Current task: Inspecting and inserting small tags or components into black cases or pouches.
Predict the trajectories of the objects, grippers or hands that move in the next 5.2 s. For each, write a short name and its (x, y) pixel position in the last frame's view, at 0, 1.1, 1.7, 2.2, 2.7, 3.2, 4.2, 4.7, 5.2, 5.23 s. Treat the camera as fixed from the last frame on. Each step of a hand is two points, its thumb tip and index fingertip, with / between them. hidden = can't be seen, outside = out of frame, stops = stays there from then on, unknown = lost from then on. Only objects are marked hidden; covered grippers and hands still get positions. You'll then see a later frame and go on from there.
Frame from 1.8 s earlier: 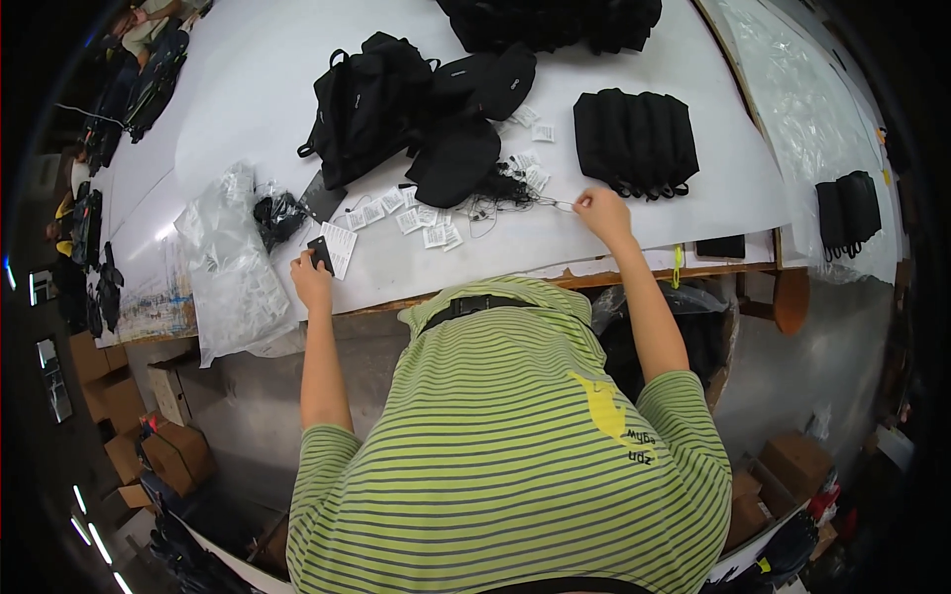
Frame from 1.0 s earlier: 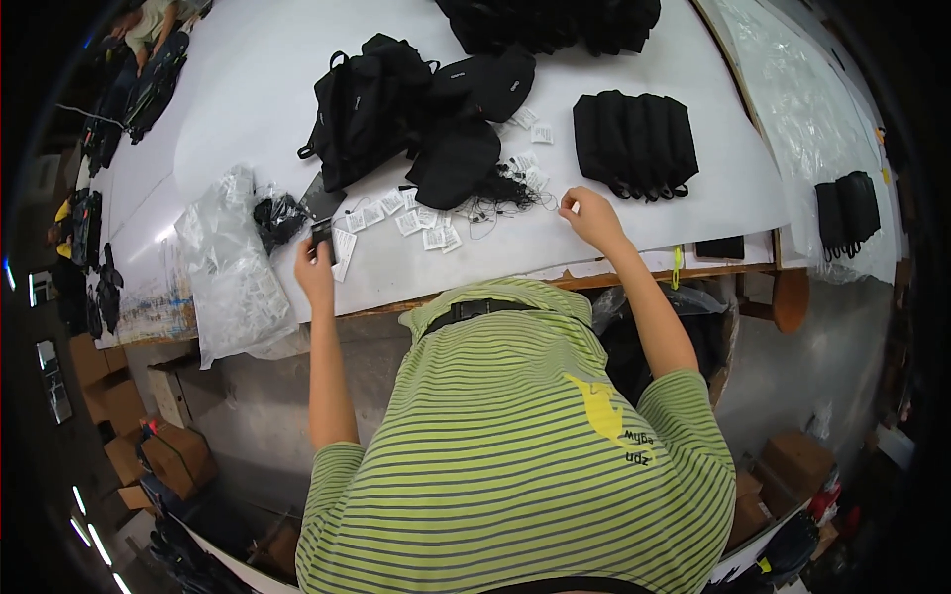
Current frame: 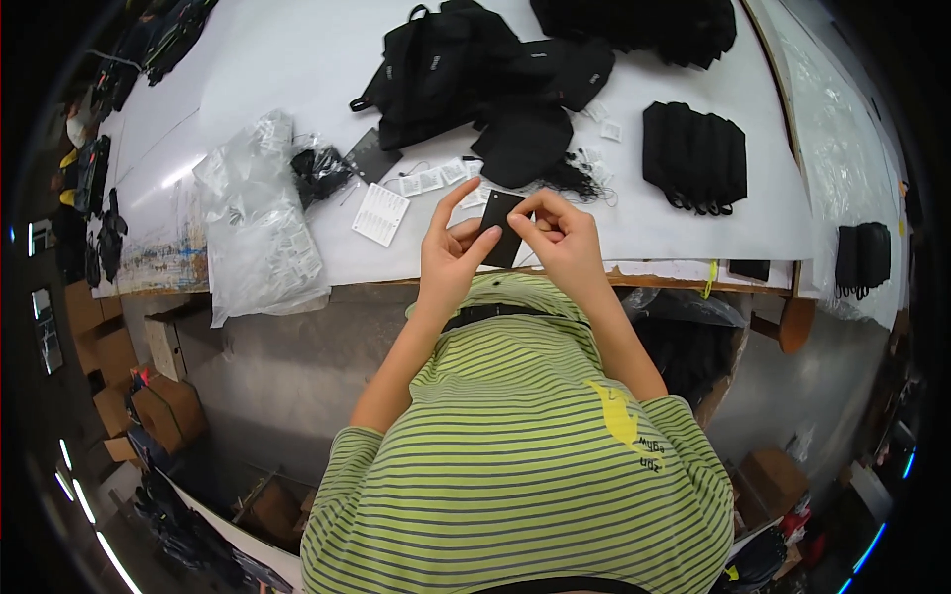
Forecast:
black zipper pouch: hidden hidden (488, 82) (461, 166) (455, 167) (463, 167) (449, 159) (449, 168) (452, 179) (451, 181)
black hang tag: (501, 229) (442, 222) (555, 220) (513, 183) (516, 193) (519, 203) (492, 195) (475, 234) (487, 255) (486, 257)
thin black tag string: (516, 214) (452, 189) (557, 197) hidden hidden hidden hidden hidden hidden hidden
left hand: (498, 232)/(491, 193) (451, 168)/(455, 164) (486, 132)/(477, 134) (481, 204)/(484, 196) (477, 207)/(471, 206) (448, 192)/(449, 188) (473, 213)/(480, 174) (463, 232)/(476, 198) (468, 246)/(479, 212) (467, 248)/(479, 215)
right hand: (514, 219)/(521, 221) (469, 183)/(468, 200) (557, 202)/(553, 206) (499, 207)/(497, 204) (493, 210)/(493, 203) (508, 185)/(511, 179) (492, 205)/(487, 210) (477, 224)/(473, 229) (483, 237)/(479, 246) (482, 238)/(478, 248)

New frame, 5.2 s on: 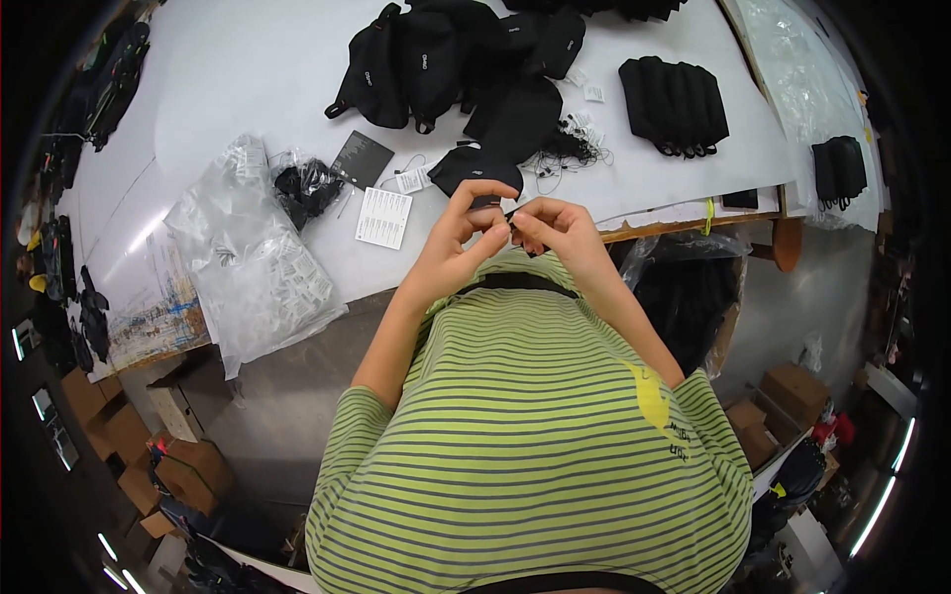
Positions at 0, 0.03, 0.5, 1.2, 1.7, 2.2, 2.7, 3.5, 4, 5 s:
black zipper pouch: (473, 168) (472, 169) (475, 173) (480, 173) (485, 171) (482, 174) (489, 185) (483, 209) (474, 228) (444, 240)
black hang tag: (523, 238) (522, 239) (530, 243) (519, 250) (526, 218) (515, 248) (527, 240) (524, 253) (532, 270) hidden
black insert card: (740, 199) (740, 199) (740, 199) (740, 199) (740, 199) (740, 199) (740, 199) (740, 199) (740, 199) (621, 173)
left hand: (507, 232)/(510, 196) (507, 234)/(509, 199) (518, 236)/(516, 199) (506, 234)/(501, 183) (506, 230)/(500, 185) (509, 237)/(500, 196) (468, 201)/(474, 181) (460, 234)/(464, 216) (465, 245)/(463, 231) (426, 252)/(414, 240)
right hand: (516, 220)/(511, 230) (516, 222)/(510, 232) (524, 228)/(523, 233) (520, 222)/(514, 226) (520, 219)/(512, 224) (520, 229)/(519, 239) (535, 208)/(542, 209) (521, 213)/(528, 217) (514, 229)/(520, 228) (623, 189)/(623, 192)

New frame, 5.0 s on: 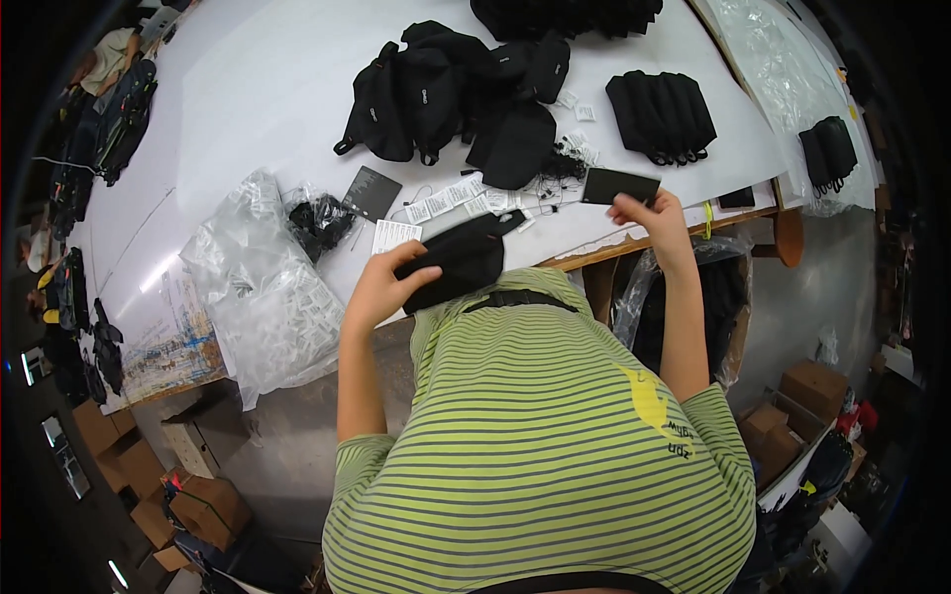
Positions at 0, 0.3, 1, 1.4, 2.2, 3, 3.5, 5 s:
black zipper pouch: (455, 261) (491, 289) (495, 246) (516, 257) (505, 202) (511, 231) (468, 207) (567, 228)
black insert card: (620, 187) (563, 170) (496, 222) hidden hidden hidden hidden hidden
left hand: (438, 273)/(426, 263) (472, 309)/(460, 303) (495, 277)/(491, 258) (494, 211)/(495, 204) (477, 197)/(442, 157) (506, 210)/(509, 201) (448, 174)/(463, 172) (497, 211)/(508, 197)
right hand: (620, 197)/(620, 200) (576, 167)/(557, 177) (516, 237)/(532, 231) (539, 277)/(552, 263) (542, 236)/(548, 222) (548, 156)/(547, 146) (516, 248)/(525, 239) (615, 253)/(602, 213)

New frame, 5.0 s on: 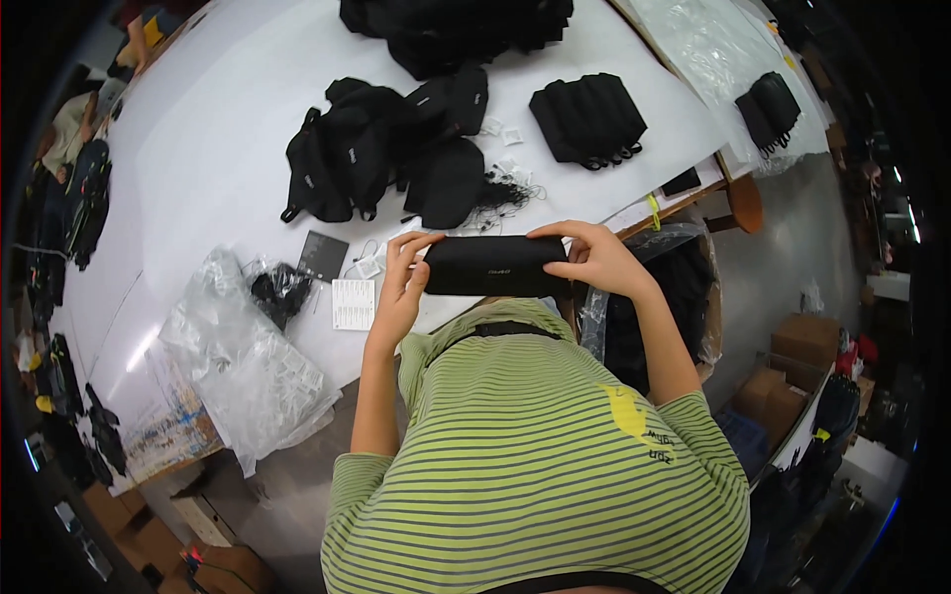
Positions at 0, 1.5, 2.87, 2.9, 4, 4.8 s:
black zipper pouch: (495, 266) (652, 99) stops
black hang tag: hidden (343, 307) (484, 217) (485, 215) (518, 261) (510, 223)
thin black tag string: hidden (531, 203) (504, 180) (505, 179) (513, 217) (514, 197)
left hand: (431, 261)/(442, 243) (357, 311)/(321, 312) (487, 225)/(463, 192) (487, 224)/(468, 193) (507, 223)/(508, 215) (373, 217)/(363, 226)
right hand: (555, 274)/(536, 238) (535, 206)/(540, 205) (510, 188)/(513, 186) (511, 188)/(514, 186) (521, 214)/(524, 220) (521, 198)/(518, 207)

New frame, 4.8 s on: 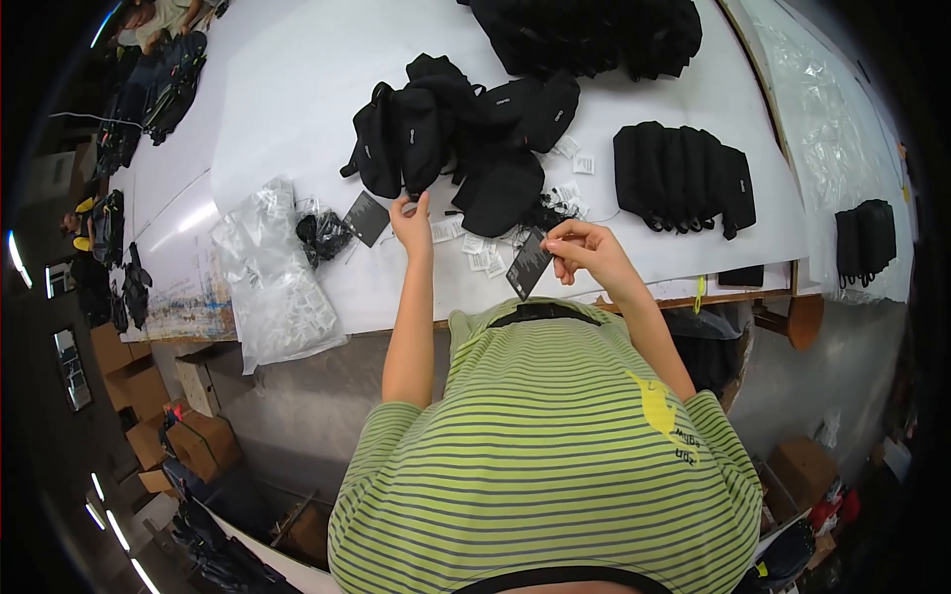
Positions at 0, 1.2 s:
black zipper pouch: (419, 141) (509, 212)
thin black tag string: (544, 239) (522, 245)
left hand: (427, 193)/(417, 197) (485, 237)/(482, 235)

